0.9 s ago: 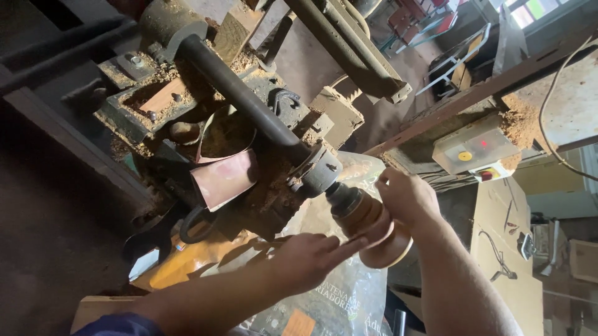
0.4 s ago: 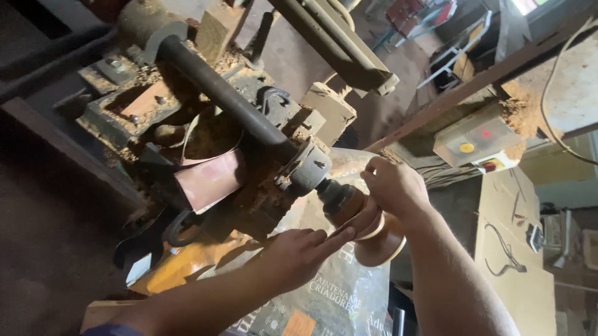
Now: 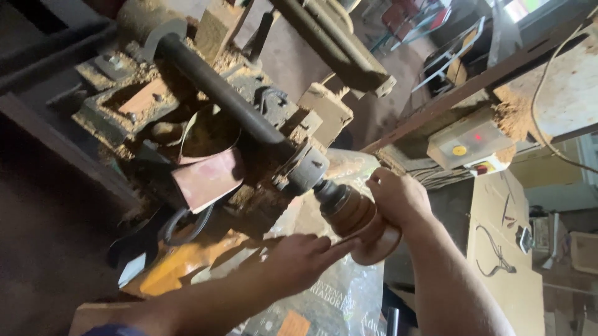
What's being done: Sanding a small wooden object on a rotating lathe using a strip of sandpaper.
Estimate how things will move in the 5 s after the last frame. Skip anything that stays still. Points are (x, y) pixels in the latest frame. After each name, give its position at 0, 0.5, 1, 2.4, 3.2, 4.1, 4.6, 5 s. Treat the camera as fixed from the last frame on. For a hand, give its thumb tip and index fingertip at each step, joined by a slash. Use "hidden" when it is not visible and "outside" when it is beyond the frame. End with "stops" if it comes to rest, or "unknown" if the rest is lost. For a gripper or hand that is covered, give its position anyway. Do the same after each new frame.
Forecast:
strip of reddish sandpaper: (370, 232) (326, 282) (326, 270) (344, 255) (335, 262) (337, 248) (356, 259) (351, 255)
left hand: (324, 259)/(355, 242) (314, 275)/(314, 290) (315, 268)/(319, 278) (345, 270)/(352, 279) (351, 266)/(351, 272) (329, 244)/(331, 245) (364, 263)/(359, 272) (357, 269)/(358, 275)
right hand: (371, 181)/(375, 188) (352, 303)/(370, 305) (337, 289)/(339, 291) (325, 294)/(335, 278) (328, 285)/(335, 288) (330, 285)/(336, 262) (335, 297)/(339, 272) (332, 294)/(338, 272)

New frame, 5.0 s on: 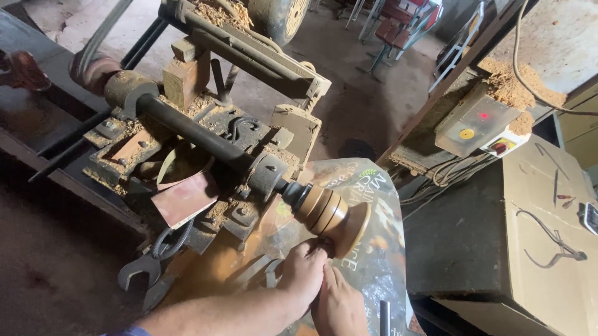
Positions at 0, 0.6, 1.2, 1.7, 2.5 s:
strip of reddish sandpaper: (324, 246) (323, 244) (316, 244) (306, 240) (301, 237)
left hand: (320, 255)/(326, 262) (316, 251)/(320, 258) (310, 246)/(307, 243) (301, 238)/(304, 236) (299, 238)/(302, 253)
right hand: (319, 291)/(321, 268) (317, 285)/(318, 260) (310, 284)/(307, 258) (300, 282)/(299, 251) (291, 283)/(292, 266)

